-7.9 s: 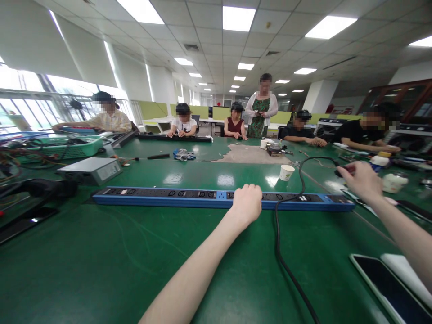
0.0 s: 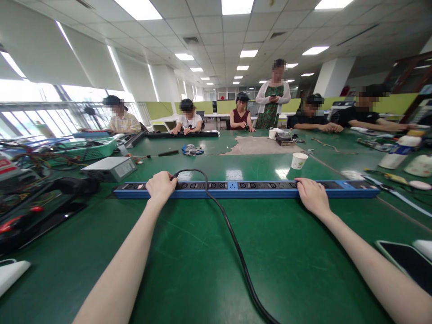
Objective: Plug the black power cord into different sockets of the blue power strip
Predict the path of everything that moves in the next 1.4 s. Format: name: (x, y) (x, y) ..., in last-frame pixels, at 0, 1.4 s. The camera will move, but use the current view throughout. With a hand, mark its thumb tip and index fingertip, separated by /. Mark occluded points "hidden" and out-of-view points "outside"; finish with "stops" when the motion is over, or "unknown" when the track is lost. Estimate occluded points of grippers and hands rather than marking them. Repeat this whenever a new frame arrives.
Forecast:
black power cord: (229, 225) (217, 228)
left hand: (177, 178)/(172, 179) (201, 177)/(196, 178)

